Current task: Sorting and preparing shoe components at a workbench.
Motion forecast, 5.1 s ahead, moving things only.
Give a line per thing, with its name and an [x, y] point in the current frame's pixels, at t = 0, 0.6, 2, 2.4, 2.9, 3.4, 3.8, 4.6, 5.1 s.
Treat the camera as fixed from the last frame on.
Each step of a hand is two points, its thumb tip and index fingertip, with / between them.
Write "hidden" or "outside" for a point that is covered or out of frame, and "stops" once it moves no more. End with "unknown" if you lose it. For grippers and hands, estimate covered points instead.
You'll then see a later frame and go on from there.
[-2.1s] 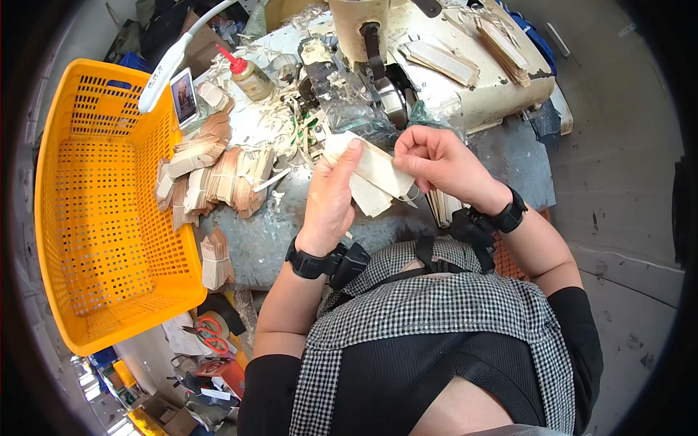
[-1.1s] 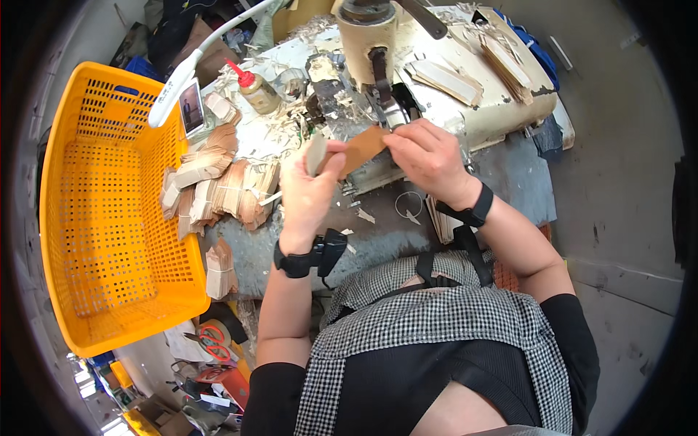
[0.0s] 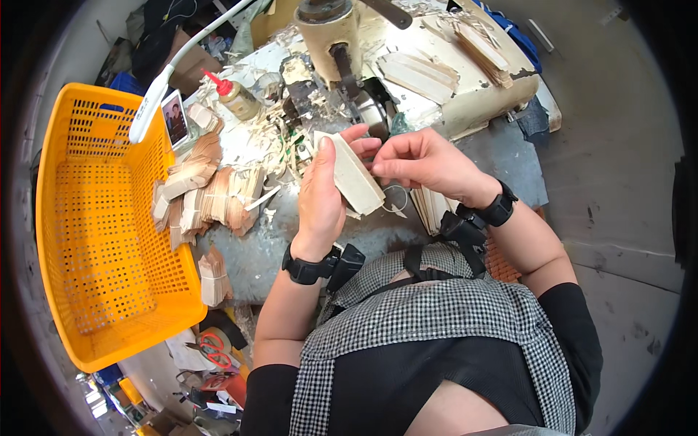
cream and tan leather piece: [351, 174] [350, 157] [425, 77] stops
stack of cream leather pieces: [432, 207] [432, 207] [432, 207] [432, 207] [460, 204] [467, 207] [467, 206] [463, 207] [455, 208]
left hand: [322, 137]/[362, 129] [288, 149]/[340, 148] [362, 181]/[364, 177] [394, 213]/[397, 210] [407, 213]/[405, 209] [415, 206]/[413, 203] [419, 206]/[416, 203] [436, 213]/[432, 200] [433, 207]/[431, 194]
right hand: [379, 173]/[377, 176] [381, 171]/[381, 165] [464, 102]/[466, 97] [467, 193]/[469, 188] [464, 209]/[468, 195] [445, 214]/[460, 191] [453, 213]/[463, 190] [441, 219]/[453, 202] [435, 217]/[441, 205]

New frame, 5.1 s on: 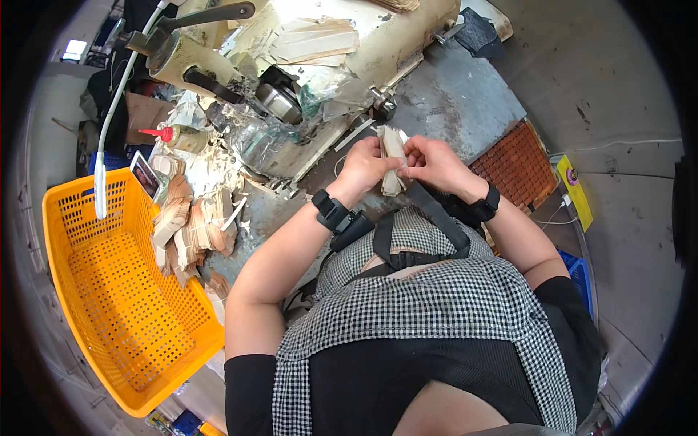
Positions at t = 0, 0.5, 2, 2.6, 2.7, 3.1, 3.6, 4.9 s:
stack of cream leather pieces: [392, 159] [354, 175] [326, 184] [262, 187] [262, 183] [267, 186] [268, 182] [279, 187]
cream and tan leather piece: hidden [399, 164] [348, 138] [286, 147] [287, 143] [316, 49] [311, 42] [311, 42]
left hand: [398, 162]/[394, 149] [350, 167]/[360, 153] [325, 160]/[337, 146] [266, 169]/[267, 149] [266, 165]/[267, 145] [275, 166]/[281, 148] [261, 160]/[272, 149] [272, 167]/[280, 158]
right hand: [403, 172]/[406, 158] [403, 163]/[411, 141] [353, 136]/[346, 125] [315, 142]/[287, 140] [314, 137]/[287, 136] [329, 49]/[316, 42] [297, 134]/[298, 120] [305, 162]/[310, 159]

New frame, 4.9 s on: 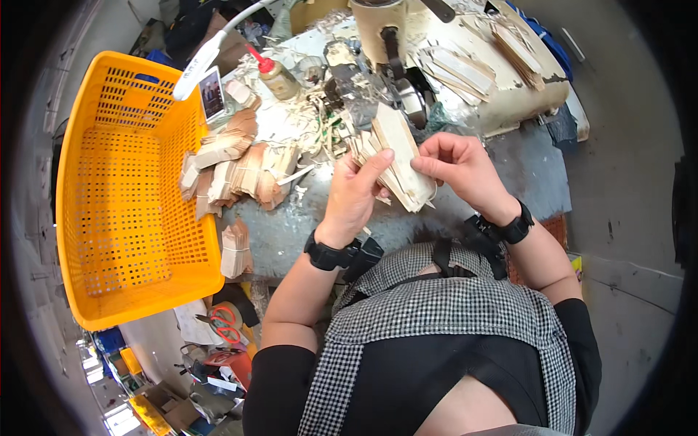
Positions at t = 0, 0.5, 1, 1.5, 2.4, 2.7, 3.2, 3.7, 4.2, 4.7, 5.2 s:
stack of cream leather pieces: [390, 172] [390, 175] [384, 173] [348, 177] [378, 155] [394, 149] [397, 154] [398, 159] [401, 165] [397, 173] [399, 174]
cream and tan leather piece: [400, 148] [401, 153] [418, 131] [377, 140] [432, 87] [464, 72] [464, 72] [464, 72] [464, 72] [464, 72] hidden
small bunch of cream leather pieces: hidden hidden hidden hidden hidden hidden hidden hidden [409, 142] [427, 130] [462, 71]
left hand: [388, 152]/[395, 148] [391, 159]/[394, 152] [379, 158]/[390, 137] [350, 141]/[356, 145] [387, 124]/[391, 131] [382, 138]/[397, 123] [390, 139]/[396, 132] [392, 140]/[395, 136] [395, 146]/[398, 140] stops
right hand: [416, 163]/[418, 163] [416, 162]/[420, 159] [431, 141]/[431, 143] [415, 150]/[408, 138] [468, 95]/[465, 88] [457, 107]/[460, 99] [419, 162]/[426, 160] [422, 157]/[424, 158] [416, 168]/[425, 167] [438, 139]/[438, 138] [448, 115]/[453, 104]

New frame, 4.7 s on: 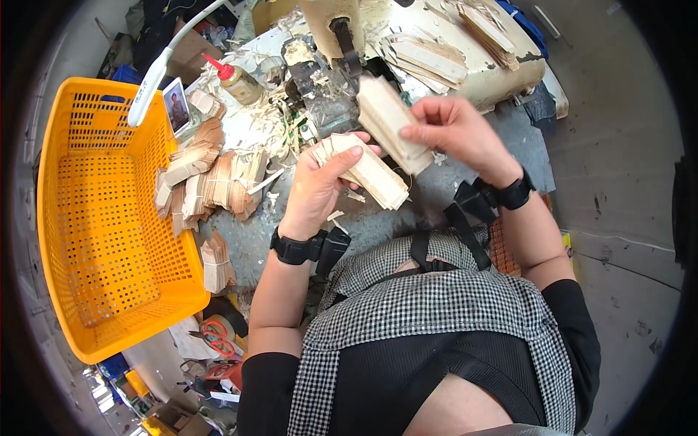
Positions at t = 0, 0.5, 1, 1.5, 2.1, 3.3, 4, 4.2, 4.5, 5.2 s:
stack of cream leather pieces: [365, 171] [368, 172] [374, 162] [368, 163] [372, 159] [369, 173] [365, 179] [365, 180] [368, 181] [373, 173]
small bunch of cream leather pieces: [393, 124] [427, 57] [427, 57] [427, 57] [427, 57] [427, 57] [427, 57] [427, 57] [427, 57] hidden
bunch of cream leather pieces: hidden hidden hidden hidden [389, 147] [392, 151] [406, 146] [407, 142] [398, 148] [430, 73]
left hand: [357, 146]/[364, 137] [362, 147]/[365, 137] [372, 158]/[371, 141] [373, 158]/[370, 142] [366, 153]/[366, 139] [370, 154]/[370, 146] [363, 156]/[368, 147] [366, 158]/[370, 148] [370, 158]/[372, 151] [355, 147]/[377, 149]
right hand: [406, 131]/[407, 130] [415, 105]/[420, 92] [394, 161]/[393, 163] [394, 161]/[396, 154] [404, 141]/[405, 142] [396, 158]/[396, 135] [415, 142]/[402, 129] [416, 140]/[407, 123] [405, 156]/[399, 127] [441, 84]/[436, 63]

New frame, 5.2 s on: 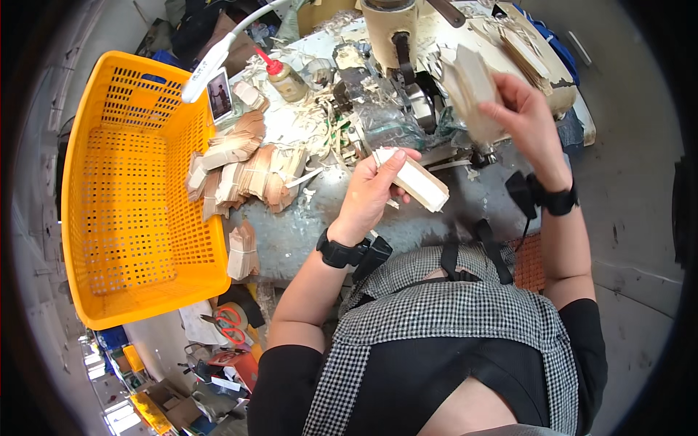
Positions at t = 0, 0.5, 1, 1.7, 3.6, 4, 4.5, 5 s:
stack of cream leather pieces: [412, 180] [406, 176] [407, 178] [402, 191] [392, 179] hidden hidden hidden
bunch of cream leather pieces: [472, 92] [476, 78] [476, 78] [476, 78] hidden hidden hidden hidden
cream and tan leather piece: hidden hidden hidden [415, 174] [467, 83] stops
cream and tan leather piece: hidden hidden hidden hidden hidden [411, 166] [416, 169] [390, 141]
left hand: [398, 153]/[418, 157] [404, 154]/[409, 157] [401, 150]/[408, 150] [394, 144]/[409, 153] [387, 138]/[400, 148] [383, 136]/[405, 141] [374, 148]/[383, 148] [339, 133]/[376, 154]
right hand: [481, 103]/[478, 83] [428, 187]/[427, 170] [430, 190]/[430, 174] [435, 177]/[437, 180] [495, 88]/[494, 83] [441, 159]/[439, 155] [445, 167]/[442, 167] [439, 148]/[435, 138]

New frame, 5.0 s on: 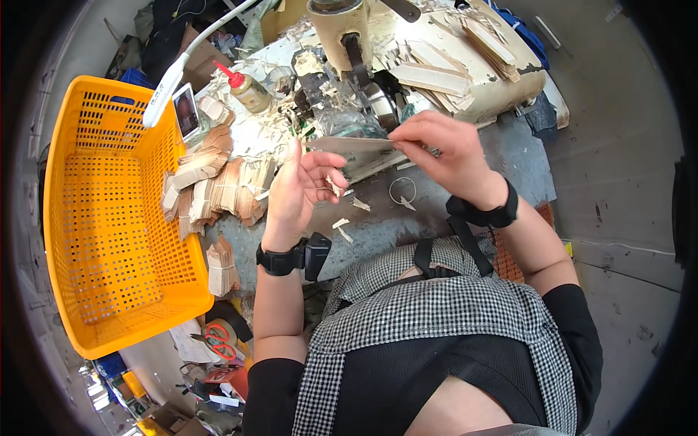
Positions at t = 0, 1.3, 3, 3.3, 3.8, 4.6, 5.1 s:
cream and tan leather piece: [351, 145] [429, 76] hidden hidden hidden hidden hidden
loose pile of cream leather pieces: [434, 76] [434, 76] [450, 159] [451, 184] [439, 239] [348, 294] [332, 258]
left hand: [300, 142]/[340, 159] [388, 140]/[393, 148] [473, 182]/[472, 154] [475, 207]/[474, 179] [461, 260]/[468, 233] [369, 306]/[388, 284] [355, 274]/[360, 253]
right hand: [401, 147]/[396, 138] [457, 70]/[461, 51] [485, 141]/[472, 108] [487, 163]/[471, 132] [452, 203]/[444, 164] [333, 277]/[337, 269] [434, 149]/[435, 126]

